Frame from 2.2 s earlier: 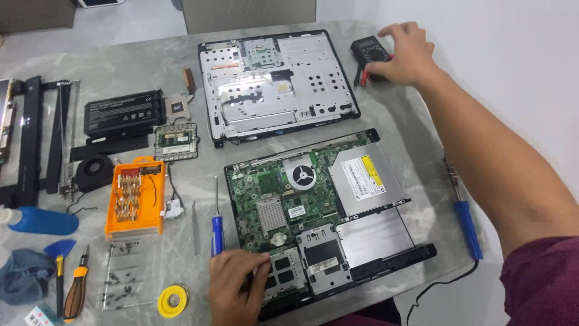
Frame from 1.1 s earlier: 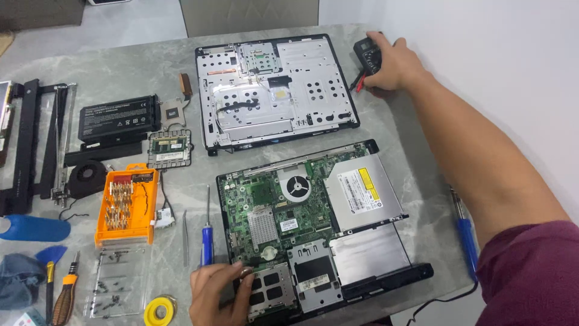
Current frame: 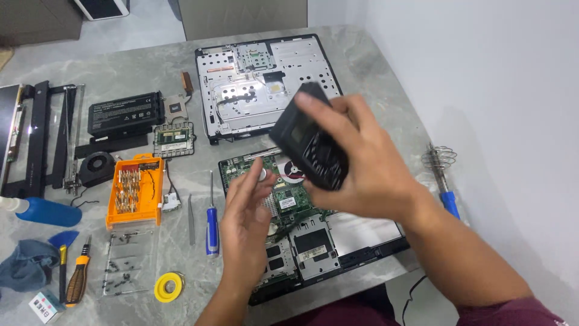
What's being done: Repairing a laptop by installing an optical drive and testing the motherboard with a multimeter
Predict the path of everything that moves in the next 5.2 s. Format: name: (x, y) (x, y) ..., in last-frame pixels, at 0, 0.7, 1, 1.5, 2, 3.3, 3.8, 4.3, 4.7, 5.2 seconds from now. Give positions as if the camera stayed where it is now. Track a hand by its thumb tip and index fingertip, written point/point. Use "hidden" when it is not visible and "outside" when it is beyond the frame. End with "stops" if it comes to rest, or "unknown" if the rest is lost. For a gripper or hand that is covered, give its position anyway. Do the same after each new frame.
black digital multimeter: (312, 138) (295, 168) (274, 177) (254, 177) (165, 172) (52, 134) (234, 146) (341, 168) stops
red test probe: hidden hidden hidden hidden (359, 238) hidden hidden (529, 258) (454, 209) (418, 179)
left hand: (266, 201)/(257, 162) (297, 172)/(305, 162) (269, 174)/(272, 163) (244, 176)/(251, 160) (135, 175)/(147, 131) (24, 126)/(52, 114) (223, 127)/(228, 126) (350, 157)/(333, 141) (357, 157)/(334, 127) (342, 150)/(342, 132)
right hand: (310, 185)/(306, 97) (296, 218)/(319, 134) (327, 233)/(337, 135) (308, 210)/(325, 150) (369, 246)/(368, 203) unknown

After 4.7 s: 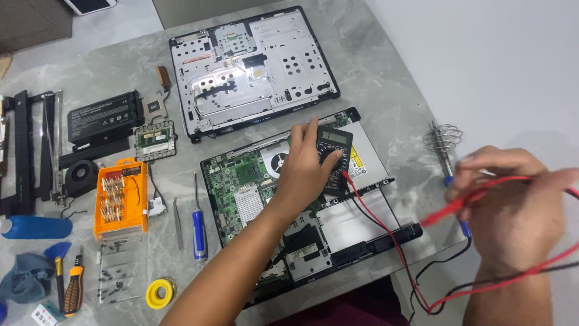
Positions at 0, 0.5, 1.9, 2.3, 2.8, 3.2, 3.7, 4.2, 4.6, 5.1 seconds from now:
red test probe: (445, 212) (406, 175) (250, 143) (238, 147) (268, 168) (292, 184) (342, 189) (315, 209) (291, 227) (314, 220)
black test probe: (294, 242) (294, 242) (294, 242) (294, 242) (294, 242) (294, 242) (294, 242) (294, 242) (283, 252) (327, 193)
silver coin cell battery: hidden hidden (218, 163) hidden hidden hidden hidden hidden hidden (253, 257)
left hand: (341, 150)/(315, 117) (323, 144)/(323, 123) (218, 167)/(215, 163) (217, 172)/(224, 161) (258, 181)/(265, 172) (247, 195)/(262, 186) (274, 236)/(272, 232) (276, 256)/(265, 243) (246, 243)/(251, 233) (272, 257)/(269, 240)
right hand: (562, 172)/(467, 166) (489, 136)/(431, 152) (276, 99)/(239, 111) (260, 119)/(254, 128) (277, 175)/(288, 169) (302, 201)/(309, 188) (348, 208)/(359, 197) (308, 240)/(325, 237) (286, 260)/(286, 251) (329, 204)/(321, 197)

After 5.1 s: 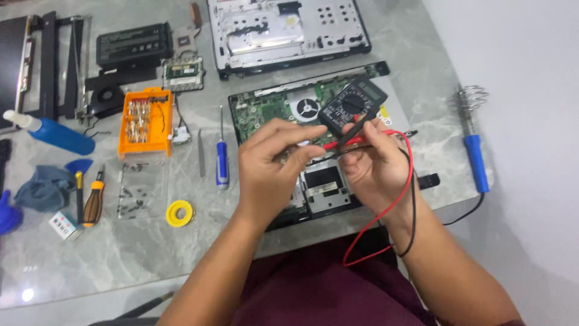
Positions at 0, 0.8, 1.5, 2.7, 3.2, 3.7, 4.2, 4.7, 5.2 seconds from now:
red test probe: (348, 142) (391, 144) (398, 133) (359, 142) (361, 136) (362, 141) (365, 148) (368, 154) (354, 137)
black test probe: (357, 129) (400, 128) (422, 128) (352, 140) (355, 133) (351, 142) (348, 141) (347, 144) (352, 148)
silver coin cell battery: (303, 143) (343, 158) hidden hidden hidden hidden hidden hidden hidden
left hand: (321, 144)/(321, 128) (368, 157)/(366, 144) (366, 156)/(366, 150) (335, 161)/(325, 155) (324, 154)/(323, 149) (329, 164)/(319, 149) (324, 163)/(321, 162) (320, 166)/(324, 167) (325, 172)/(325, 186)
right hand: (367, 126)/(358, 121) (413, 124)/(408, 116) (428, 131)/(439, 127) (349, 145)/(354, 132) (354, 136)/(356, 127) (348, 142)/(351, 137) (347, 145)/(344, 131) (346, 147)/(343, 137) (353, 149)/(343, 133)

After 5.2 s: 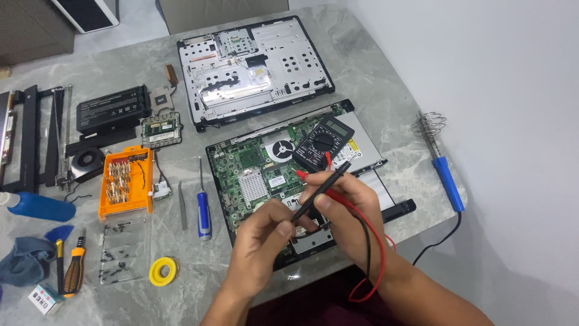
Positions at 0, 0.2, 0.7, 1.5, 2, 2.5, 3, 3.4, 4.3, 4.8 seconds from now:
red test probe: (317, 184) (314, 185) (314, 187) (311, 184) (281, 212) (291, 195) (290, 207) (292, 201) (296, 220) (301, 221)
black test probe: (321, 190) (323, 187) (330, 188) (328, 173) (305, 189) (300, 192) (283, 207) (222, 202) (231, 227) (243, 239)
left hand: (293, 222)/(296, 235) (296, 225)/(301, 237) (300, 220)/(301, 234) (262, 206)/(270, 201) (247, 216)/(252, 201) (285, 225)/(277, 220) (279, 228)/(285, 237) (242, 226)/(257, 213) (250, 238)/(277, 232) (275, 249)/(295, 260)
right hand: (316, 197)/(307, 181) (319, 197)/(306, 184) (317, 200)/(315, 195) (314, 185)/(308, 182) (302, 196)/(295, 186) (298, 190)/(295, 190) (271, 232)/(273, 211) (285, 235)/(307, 208) (296, 243)/(306, 225) (281, 251)/(283, 253)

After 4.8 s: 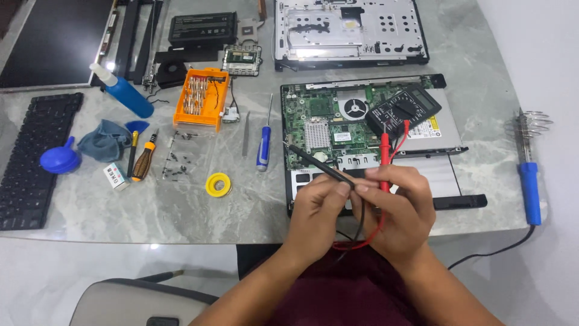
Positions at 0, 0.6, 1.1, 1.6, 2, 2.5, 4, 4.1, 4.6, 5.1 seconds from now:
red test probe: (385, 161) (400, 157) (393, 165) (374, 176) (373, 182) (367, 184) (396, 202) (395, 201) (387, 202) (370, 196)
black test probe: (318, 164) (355, 168) (372, 178) (387, 188) (388, 194) (390, 179) (407, 186) (408, 186) (397, 189) (390, 194)
silver coin cell battery: hidden hidden hidden hidden (337, 175) (339, 179) (352, 199) (353, 198) (347, 196) (341, 189)
left hand: (350, 181)/(363, 200) (330, 171)/(343, 180) (337, 183)/(344, 173) (347, 193)/(351, 178) (340, 182)/(338, 163) (343, 189)/(338, 172) (348, 191)/(356, 195) (348, 192)/(356, 193) (340, 188)/(349, 192) (335, 183)/(346, 187)
right hand: (352, 186)/(356, 187) (382, 178)/(392, 185) (395, 189)/(406, 177) (374, 193)/(386, 185) (380, 202)/(399, 192) (386, 184)/(406, 184) (405, 179)/(404, 186) (405, 178)/(403, 186) (386, 200)/(398, 179) (423, 224)/(437, 193)

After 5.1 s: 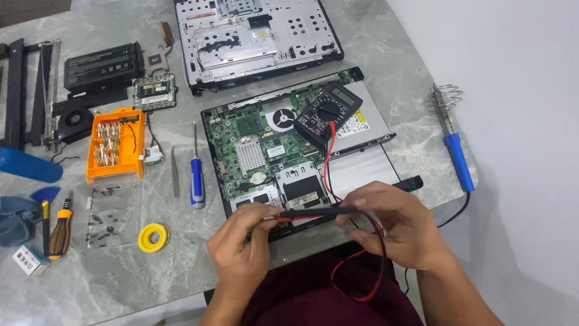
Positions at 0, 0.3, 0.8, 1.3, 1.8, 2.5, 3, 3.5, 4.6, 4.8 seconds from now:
red test probe: (299, 218) (314, 186) (313, 150) (310, 150) (303, 154) (299, 153) (303, 153) (303, 155) (298, 154) (299, 153)
black test probe: (317, 212) (319, 179) (322, 141) (320, 141) (312, 139) (309, 141) (315, 144) (313, 145) (310, 151) (309, 148)
silver coin cell battery: (270, 217) (274, 186) (278, 148) (278, 146) (270, 148) (266, 148) (272, 149) (274, 149) (268, 149) (268, 148)
left hand: (262, 213)/(273, 215) (271, 186)/(277, 184) (276, 147)/(281, 147) (277, 147)/(281, 144) (269, 148)/(274, 148) (266, 149)/(271, 146) (272, 149)/(276, 148) (275, 150)/(278, 151) (269, 150)/(273, 148) (268, 149)/(273, 149)
right hand: (355, 233)/(358, 202) (377, 186)/(368, 161) (363, 135)/(358, 130) (357, 133)/(354, 139) (349, 134)/(346, 133) (345, 142)/(342, 131) (350, 140)/(351, 146) (351, 143)/(350, 145) (345, 158)/(341, 142) (345, 155)/(346, 139)

